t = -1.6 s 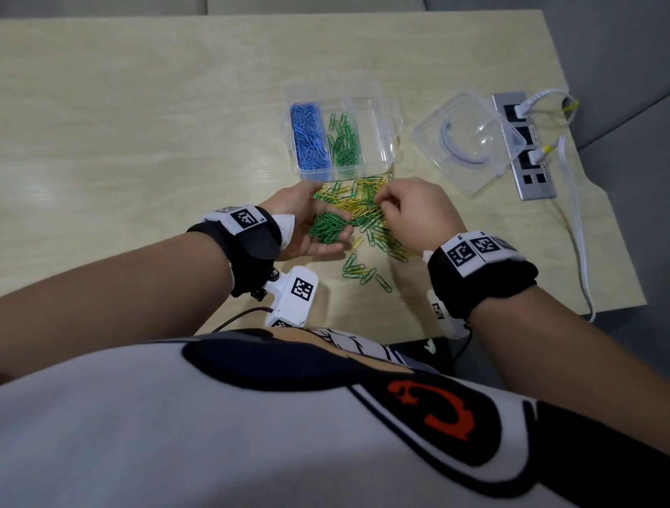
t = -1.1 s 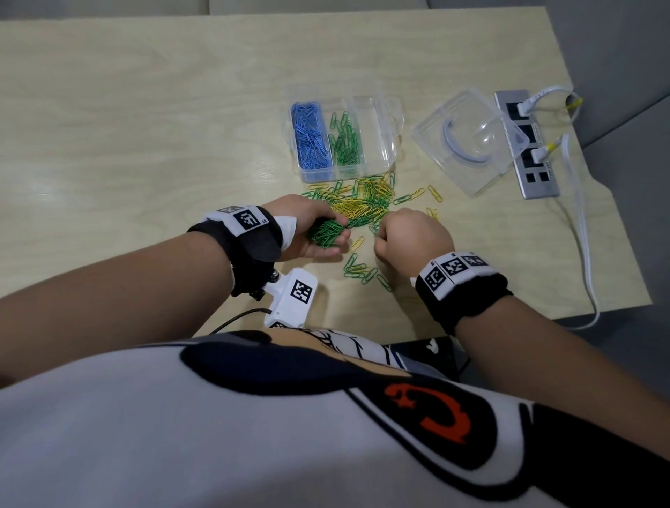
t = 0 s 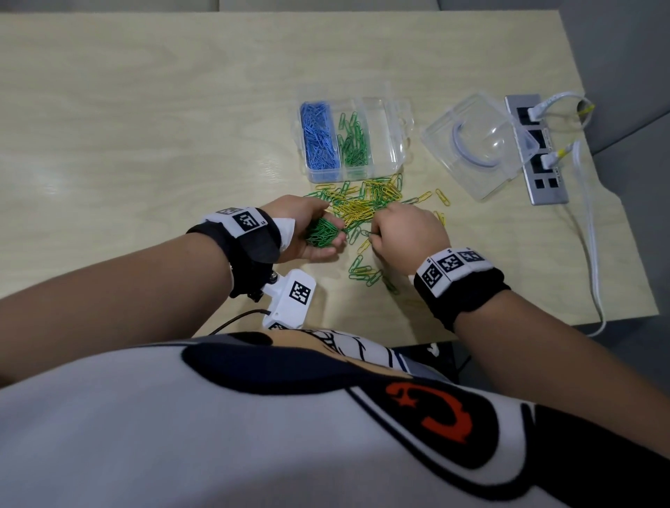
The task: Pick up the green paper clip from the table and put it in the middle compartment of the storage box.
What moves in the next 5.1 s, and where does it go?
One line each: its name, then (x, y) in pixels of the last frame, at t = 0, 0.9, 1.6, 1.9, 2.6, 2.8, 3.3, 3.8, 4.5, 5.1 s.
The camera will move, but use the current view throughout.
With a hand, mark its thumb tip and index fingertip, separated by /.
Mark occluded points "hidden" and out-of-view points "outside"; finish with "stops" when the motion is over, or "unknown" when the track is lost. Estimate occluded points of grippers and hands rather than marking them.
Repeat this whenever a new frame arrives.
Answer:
bunch of green paper clips: (321, 233) (310, 229) (307, 231) (306, 231) (310, 232) (308, 231) (312, 235) (297, 232) (283, 225) (288, 223)
left hand: (326, 202)/(341, 224) (317, 198)/(330, 219) (313, 201)/(326, 221) (311, 201)/(323, 221) (316, 201)/(329, 222) (315, 202)/(327, 223) (325, 200)/(335, 224) (309, 203)/(315, 221) (294, 197)/(299, 213) (294, 193)/(308, 213)
right hand: (371, 226)/(377, 226) (352, 235)/(359, 229) (357, 232)/(358, 230) (365, 234)/(358, 222) (384, 220)/(381, 221) (357, 232)/(362, 231) (327, 228)/(330, 231) (343, 210)/(330, 197) (358, 214)/(355, 210) (342, 213)/(353, 208)

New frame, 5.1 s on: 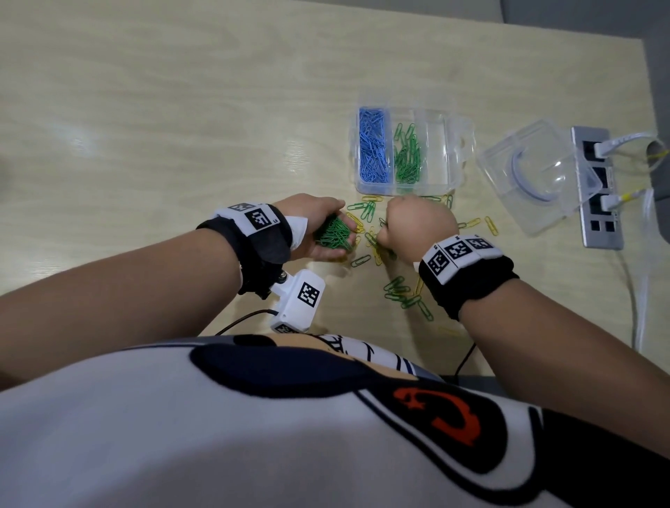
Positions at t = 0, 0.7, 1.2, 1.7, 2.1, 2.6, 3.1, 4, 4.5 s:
bunch of green paper clips: (333, 234) (324, 229) (345, 231) (401, 201) (440, 163) (457, 182) stops
clear plastic compartment storage box: (408, 149) (408, 149) (408, 149) (408, 149) (408, 149) (408, 149) (408, 149) (398, 142) (392, 148)
left hand: (343, 203)/(356, 226) (332, 210)/(343, 224) (342, 207)/(354, 219) (367, 171)/(383, 186) (395, 125)/(405, 132) (402, 139)/(409, 157) (377, 196)/(377, 205) (363, 177)/(371, 168) (353, 167)/(355, 169)
right hand: (386, 228)/(399, 225) (381, 208)/(367, 205) (361, 214)/(366, 217) (422, 194)/(427, 168) (411, 214)/(425, 178) (437, 207)/(437, 183) (415, 236)/(402, 224) (443, 220)/(445, 201) (432, 240)/(442, 213)

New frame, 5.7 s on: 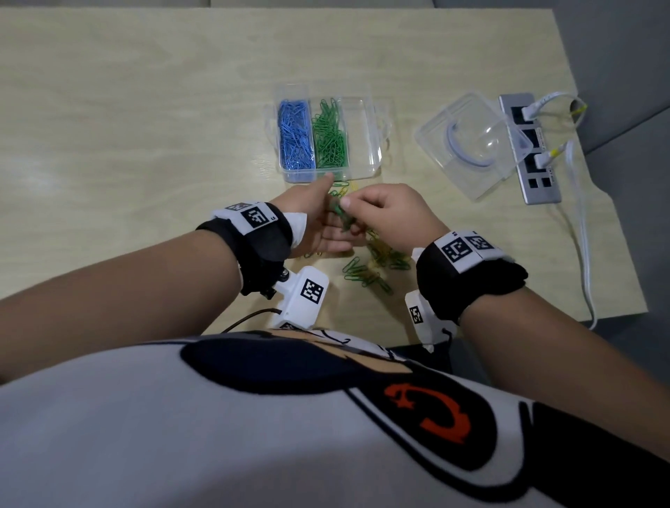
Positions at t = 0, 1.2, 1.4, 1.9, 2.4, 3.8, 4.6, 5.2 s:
bunch of green paper clips: (340, 213) (315, 226) (316, 226) (314, 226) (309, 226) (307, 223) (314, 223) (299, 220)
left hand: (331, 174)/(356, 214) (316, 190)/(337, 220) (318, 190)/(339, 221) (313, 187)/(336, 219) (305, 189)/(330, 219) (300, 185)/(328, 216) (303, 176)/(332, 210) (304, 198)/(311, 209)
right hand: (344, 199)/(342, 213) (369, 233)/(375, 233) (371, 216)/(374, 216) (357, 217)/(367, 222) (350, 223)/(348, 219) (371, 223)/(368, 222) (302, 222)/(308, 210) (367, 198)/(373, 213)

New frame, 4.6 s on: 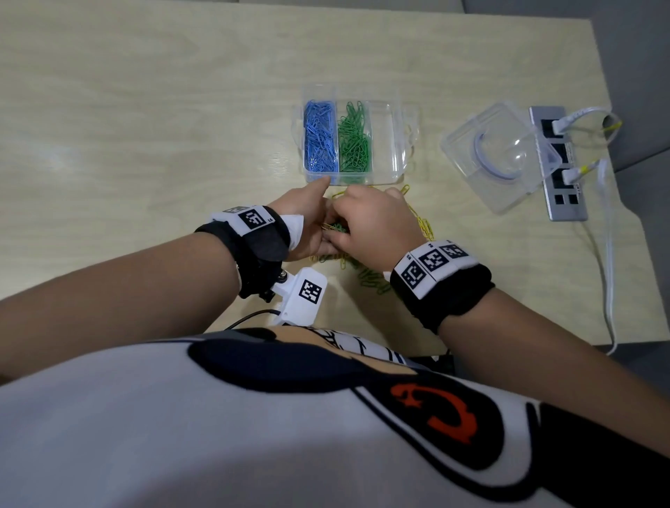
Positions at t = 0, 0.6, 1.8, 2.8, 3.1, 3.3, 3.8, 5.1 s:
bunch of green paper clips: (334, 226) (320, 223) (312, 225) (319, 222) (313, 219) stops
left hand: (326, 179)/(353, 214) (326, 201)/(333, 213) (321, 210)/(330, 215) (319, 190)/(335, 209) (315, 194)/(331, 209) (314, 191)/(329, 206) (314, 203)/(326, 206) (314, 190)/(329, 209)
right hand: (323, 225)/(329, 214) (390, 205)/(394, 221) (364, 203)/(346, 189) (334, 201)/(337, 204) (343, 198)/(339, 202) (346, 213)/(355, 215) (352, 221)/(354, 212) (348, 222)/(357, 217)

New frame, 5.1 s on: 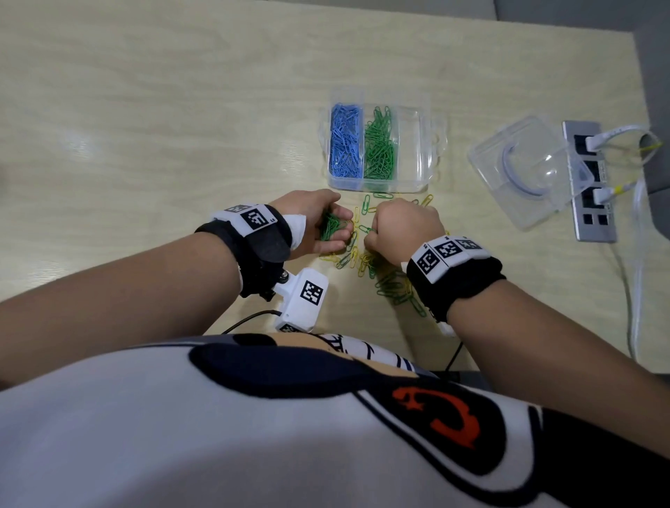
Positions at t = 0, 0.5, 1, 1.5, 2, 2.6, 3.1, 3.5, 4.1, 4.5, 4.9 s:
bunch of green paper clips: (330, 225) (335, 225) (327, 228) (326, 224) (329, 227) (324, 228) (311, 236) (316, 237) (307, 228) (336, 237) (330, 236)
left hand: (338, 195)/(352, 215) (340, 191)/(354, 214) (334, 199)/(347, 219) (334, 195)/(348, 215) (332, 186)/(349, 215) (324, 185)/(341, 218) (319, 192)/(334, 225) (323, 193)/(341, 229) (309, 189)/(325, 217) (344, 198)/(356, 227) (338, 198)/(352, 225)
right hand: (369, 229)/(378, 224) (357, 221)/(361, 222) (365, 196)/(384, 206) (374, 211)/(378, 214) (379, 200)/(379, 198) (348, 211)/(337, 211) (368, 237)/(367, 237) (370, 231)/(370, 233) (354, 267)/(361, 270) (375, 209)/(366, 206) (411, 215)/(404, 202)

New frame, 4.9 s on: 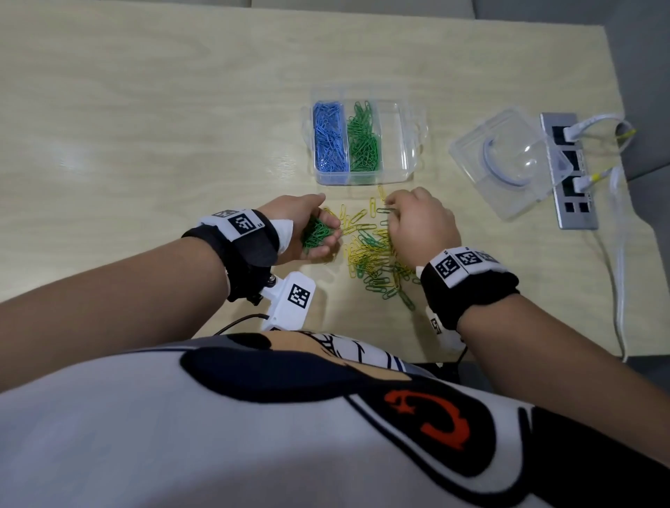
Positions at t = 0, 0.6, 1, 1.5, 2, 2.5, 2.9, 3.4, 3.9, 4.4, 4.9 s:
bunch of green paper clips: (316, 234) (314, 230) (313, 230) (317, 230) (319, 233) (320, 231) (323, 233) (320, 231) (332, 233) (323, 232) (332, 200)
left hand: (323, 196)/(336, 222) (320, 194)/(334, 219) (319, 192)/(333, 219) (321, 195)/(338, 220) (322, 195)/(338, 220) (323, 195)/(340, 220) (327, 196)/(343, 222) (325, 194)/(340, 220) (338, 196)/(351, 218) (326, 194)/(342, 220) (327, 157)/(350, 189)
right hand: (395, 210)/(388, 198) (394, 211)/(390, 207) (386, 218)/(391, 216) (384, 200)/(393, 205) (395, 214)/(403, 205) (387, 212)/(391, 216) (371, 221)/(374, 226) (368, 239)/(374, 233) (342, 204)/(344, 213) (371, 238)/(377, 237) (380, 182)/(378, 161)

